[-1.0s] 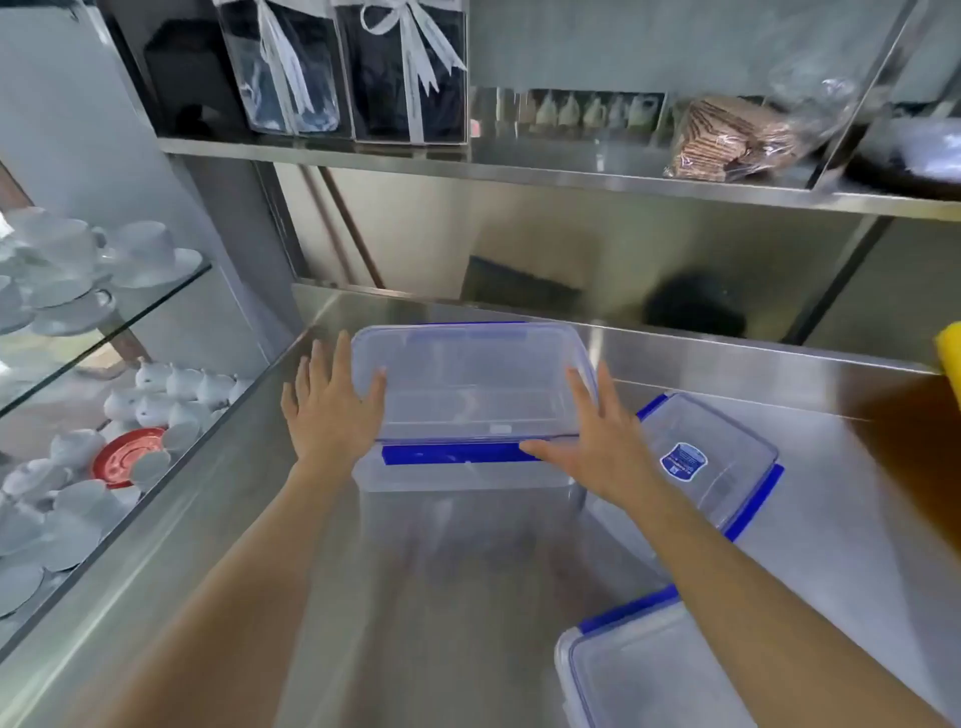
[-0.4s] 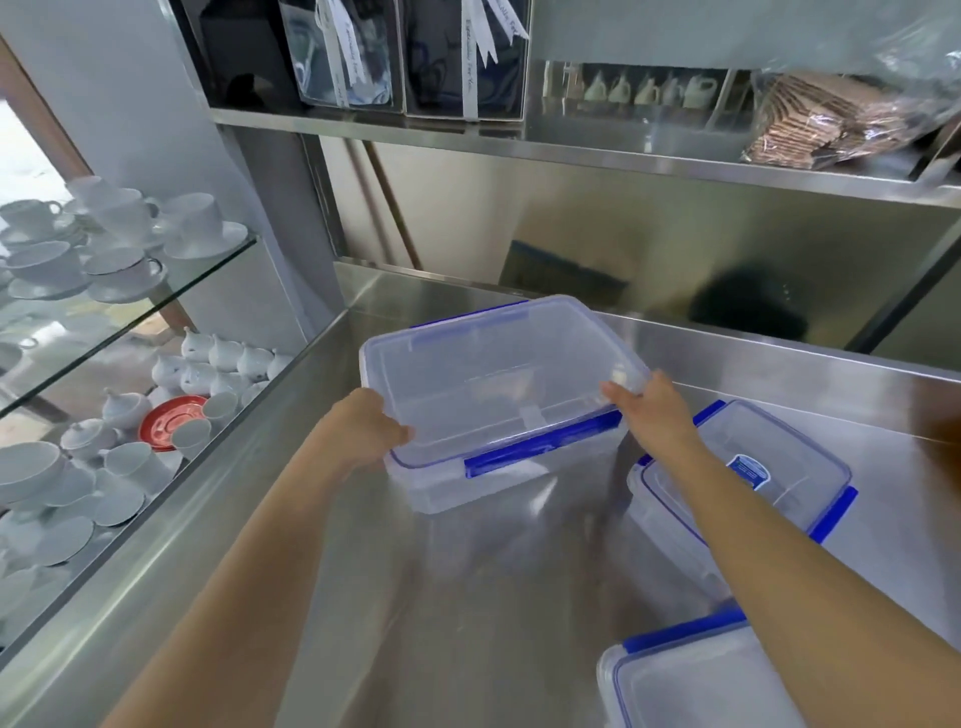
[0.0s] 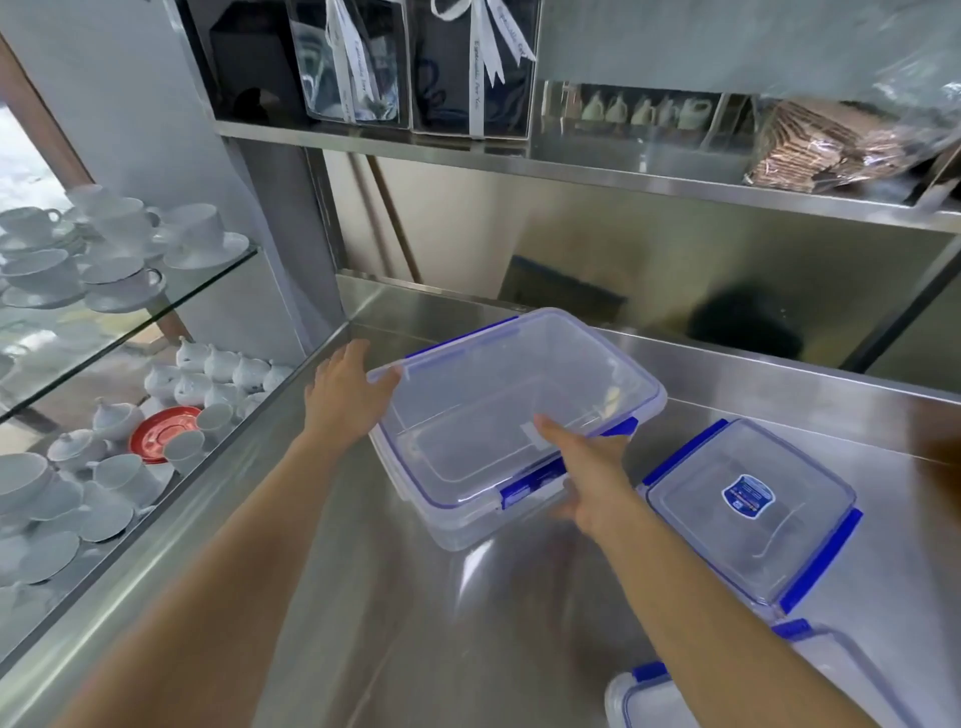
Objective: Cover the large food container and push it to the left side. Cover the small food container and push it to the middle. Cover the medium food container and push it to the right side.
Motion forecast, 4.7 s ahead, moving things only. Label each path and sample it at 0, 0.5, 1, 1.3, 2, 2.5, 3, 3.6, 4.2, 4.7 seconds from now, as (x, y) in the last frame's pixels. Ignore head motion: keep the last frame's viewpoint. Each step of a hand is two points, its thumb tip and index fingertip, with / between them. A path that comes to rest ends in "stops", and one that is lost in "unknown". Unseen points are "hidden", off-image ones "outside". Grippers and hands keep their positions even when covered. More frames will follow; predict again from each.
large clear container with blue clips: (510, 417) (465, 408) (445, 402) stops
small clear container with blue label: (748, 510) (748, 510) (748, 510) (744, 511) (693, 438) stops
medium clear container with blue clips: (766, 698) (766, 698) (766, 698) (766, 698) (766, 698) (766, 698) outside outside (922, 538) (904, 492)
left hand: (398, 362)/(362, 345) (392, 405)/(343, 428) (587, 367)/(572, 362) (683, 492)/(655, 431) (678, 455)/(644, 423) (718, 458)/(694, 442) (797, 702)/(744, 697) (838, 578)/(812, 599) (865, 609)/(783, 519) (849, 556)/(777, 496)
right hand: (534, 419)/(586, 431) (526, 404)/(537, 392) (713, 432)/(754, 421) (735, 500)/(822, 517) (701, 432)/(718, 409) (776, 469)/(794, 466) outside outside (945, 540)/(950, 538) (876, 553)/(902, 500)

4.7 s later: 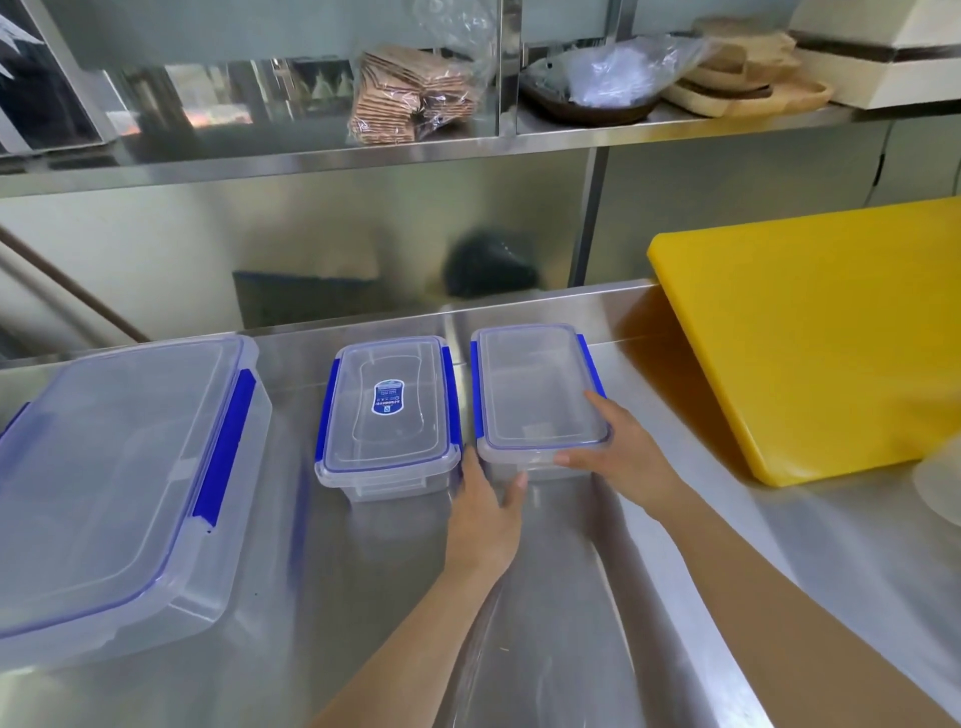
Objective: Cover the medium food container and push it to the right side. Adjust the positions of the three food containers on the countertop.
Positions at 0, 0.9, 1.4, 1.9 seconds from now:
medium clear container with blue clips: (536, 398) (583, 381) stops
left hand: (528, 468)/(479, 436) (605, 458)/(534, 419) (359, 437)/(300, 418) (345, 429)/(333, 418)
right hand: (549, 454)/(564, 396) (617, 430)/(629, 382) (411, 468)/(436, 390) (396, 445)/(427, 376)

